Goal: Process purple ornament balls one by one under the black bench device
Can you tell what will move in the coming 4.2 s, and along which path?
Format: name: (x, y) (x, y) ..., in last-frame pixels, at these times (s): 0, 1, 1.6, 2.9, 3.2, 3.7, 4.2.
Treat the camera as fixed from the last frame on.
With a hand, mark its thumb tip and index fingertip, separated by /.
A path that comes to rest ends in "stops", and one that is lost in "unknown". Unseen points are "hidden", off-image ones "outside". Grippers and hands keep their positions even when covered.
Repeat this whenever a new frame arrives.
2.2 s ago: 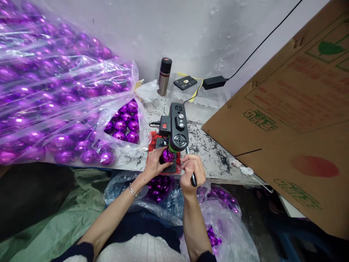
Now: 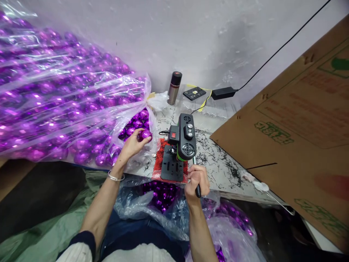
shiny purple ornament ball: (145, 135) (176, 163) (175, 164) hidden hidden hidden hidden
shiny purple ornament ball: (133, 141) (133, 141) (133, 141) (143, 144) (140, 140) (171, 160) (175, 163)
metal drill press lever with black grip: (198, 189) (205, 188) (195, 191) (198, 190) (200, 190) stops
left hand: (151, 138)/(146, 131) (177, 169)/(176, 156) (178, 169)/(174, 157) (147, 145)/(142, 140) (141, 140)/(143, 135) (174, 165)/(168, 156) (176, 170)/(172, 158)

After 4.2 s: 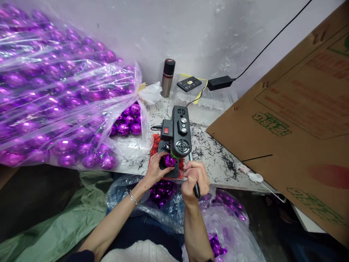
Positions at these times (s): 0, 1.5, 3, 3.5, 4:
shiny purple ornament ball: (170, 160) (156, 194) hidden hidden hidden
shiny purple ornament ball: (135, 129) (135, 129) (150, 159) (161, 157) (169, 161)
left hand: (172, 165)/(167, 154) (161, 182)/(160, 169) (155, 161)/(152, 152) (165, 161)/(159, 149) (172, 169)/(169, 155)

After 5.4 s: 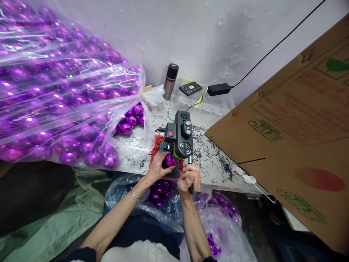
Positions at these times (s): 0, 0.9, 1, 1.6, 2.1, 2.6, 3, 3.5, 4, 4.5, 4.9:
shiny purple ornament ball: (171, 160) (169, 173) (166, 182) hidden hidden hidden hidden hidden hidden hidden hidden
shiny purple ornament ball: hidden hidden hidden (134, 128) (154, 155) (165, 158) (169, 160) stops
metal drill press lever with black grip: (191, 187) (201, 185) (195, 187) (195, 186) (203, 183) (206, 181) (204, 183) (200, 185) (191, 187) (190, 187) (185, 186)
left hand: (173, 166)/(171, 153) (171, 185)/(170, 167) (158, 176)/(156, 159) (137, 129)/(133, 124) (151, 152)/(152, 147) (167, 161)/(162, 151) (170, 165)/(169, 153) (172, 166)/(171, 153) stops
right hand: (191, 174)/(181, 177) (199, 167)/(188, 176) (195, 169)/(185, 178) (194, 170)/(184, 177) (200, 164)/(189, 175) (202, 161)/(191, 174) (200, 162)/(190, 175) (196, 167)/(187, 175) (191, 173)/(180, 177) (190, 173)/(180, 177) (188, 175)/(179, 178)

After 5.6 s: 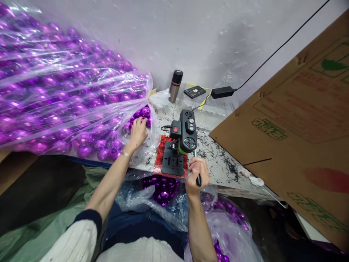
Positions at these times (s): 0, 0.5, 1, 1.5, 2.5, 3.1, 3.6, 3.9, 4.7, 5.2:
shiny purple ornament ball: (145, 122) (147, 139) (167, 159) (172, 158) (175, 159) (176, 160) (169, 177) hidden hidden hidden
shiny purple ornament ball: hidden hidden hidden hidden hidden hidden hidden (146, 118) (149, 140) (171, 156)
metal drill press lever with black grip: (198, 179) (204, 177) (206, 175) (205, 176) (195, 182) (189, 180) (197, 181) (196, 180) (203, 178) (205, 177)
left hand: (144, 129)/(148, 122) (144, 134)/(147, 131) (172, 162)/(166, 152) (176, 163)/(172, 151) (178, 165)/(176, 152) (178, 164)/(176, 152) (167, 172)/(166, 159) (149, 124)/(147, 117) (145, 135)/(150, 138) (173, 160)/(168, 151)
right hand: (197, 164)/(187, 172) (201, 159)/(191, 169) (202, 156)/(193, 167) (200, 158)/(191, 165) (195, 169)/(185, 173) (192, 170)/(184, 173) (197, 165)/(188, 173) (196, 166)/(186, 173) (201, 160)/(190, 169) (202, 159)/(191, 168)

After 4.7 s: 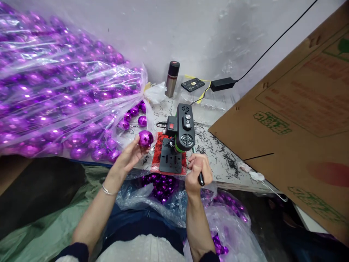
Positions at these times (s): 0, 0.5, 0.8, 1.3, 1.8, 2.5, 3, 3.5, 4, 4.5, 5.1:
shiny purple ornament ball: (145, 138) (169, 154) (173, 154) (174, 157) (173, 158) (174, 158) hidden hidden hidden hidden hidden
shiny purple ornament ball: (142, 121) (142, 121) (142, 121) (142, 121) (142, 121) (142, 121) (141, 120) (141, 123) (165, 153) (172, 154) (173, 156)
metal drill press lever with black grip: (201, 178) (203, 177) (202, 179) (198, 181) (192, 182) (204, 180) (196, 182) (199, 180) (206, 177) (203, 179) (201, 181)
left hand: (140, 134)/(146, 137) (171, 158)/(166, 148) (175, 159)/(170, 148) (176, 164)/(171, 152) (175, 163)/(170, 152) (175, 165)/(171, 153) (143, 123)/(137, 116) (149, 125)/(140, 118) (168, 156)/(162, 150) (174, 161)/(168, 150) (176, 164)/(171, 152)
right hand: (198, 159)/(187, 169) (199, 158)/(188, 167) (198, 159)/(187, 168) (195, 164)/(184, 169) (192, 169)/(182, 171) (197, 161)/(187, 170) (193, 165)/(184, 172) (196, 162)/(185, 170) (200, 155)/(189, 167) (198, 158)/(188, 168) (197, 162)/(186, 170)

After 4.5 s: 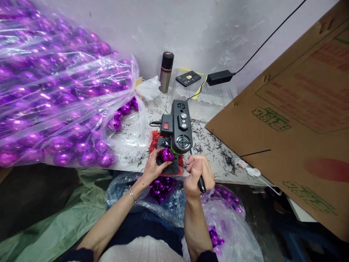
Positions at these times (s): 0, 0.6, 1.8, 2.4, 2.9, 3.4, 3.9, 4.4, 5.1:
shiny purple ornament ball: hidden hidden hidden hidden (121, 124) (154, 152) (163, 152) (169, 155) (171, 157)
metal drill press lever with black grip: (201, 184) (200, 186) (184, 183) (195, 184) (195, 184) (205, 182) (202, 182) (200, 184) (190, 185)
left hand: (171, 161)/(164, 149) (173, 164)/(168, 151) (173, 162)/(169, 151) (146, 152)/(148, 142) (124, 130)/(123, 118) (149, 148)/(154, 148) (166, 154)/(161, 144) (172, 162)/(166, 151) (173, 163)/(166, 152)
right hand: (196, 161)/(185, 172) (194, 165)/(184, 174) (187, 171)/(178, 174) (194, 167)/(183, 175) (193, 167)/(182, 174) (200, 158)/(188, 173) (197, 160)/(186, 172) (195, 163)/(185, 173) (189, 171)/(180, 174)

